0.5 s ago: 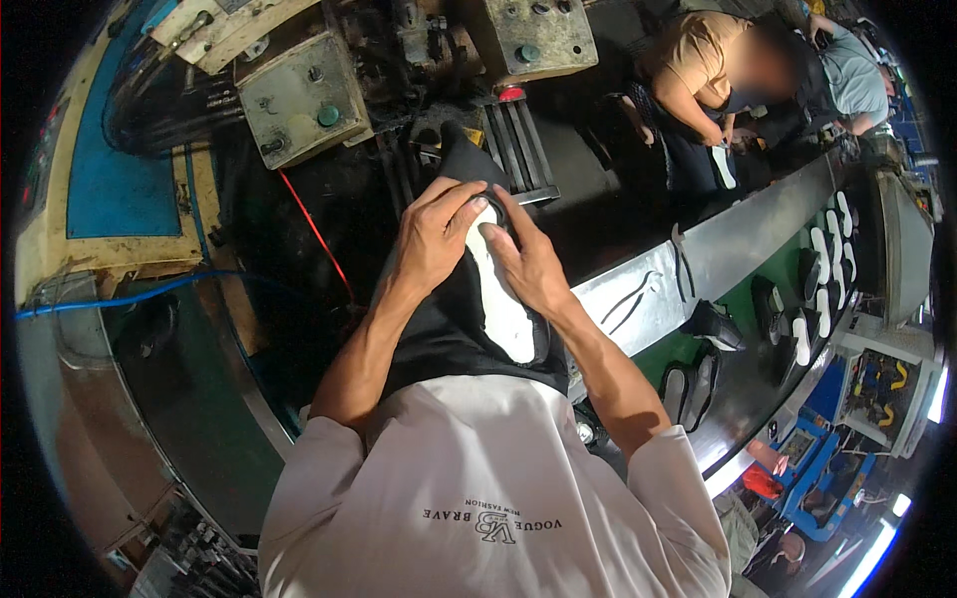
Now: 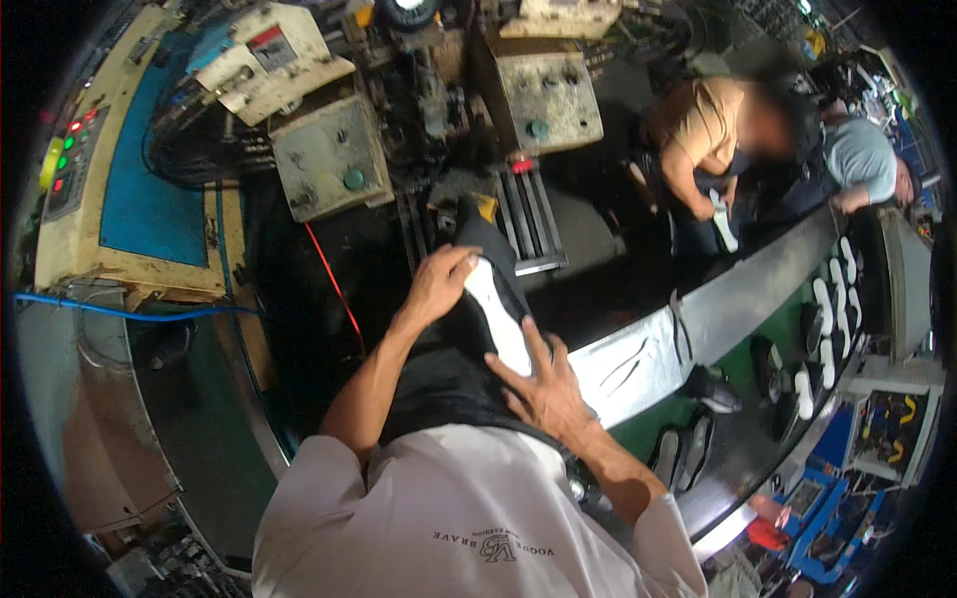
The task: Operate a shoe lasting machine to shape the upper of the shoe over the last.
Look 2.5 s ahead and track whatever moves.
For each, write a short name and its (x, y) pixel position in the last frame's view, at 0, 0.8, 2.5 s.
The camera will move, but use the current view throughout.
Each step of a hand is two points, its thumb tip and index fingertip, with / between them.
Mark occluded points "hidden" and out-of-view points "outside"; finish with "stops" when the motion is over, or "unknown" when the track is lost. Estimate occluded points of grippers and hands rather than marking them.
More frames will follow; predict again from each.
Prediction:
black shoe on last with white insole: (496, 317) (608, 228) (415, 17)
black shoe on last with white insole: (408, 7) (408, 7) (340, 191)
left hand: (472, 259)/(475, 252) (369, 44)/(392, 60) (333, 261)/(335, 219)
right hand: (513, 393)/(489, 359) (588, 312)/(594, 264) (416, 36)/(399, 8)

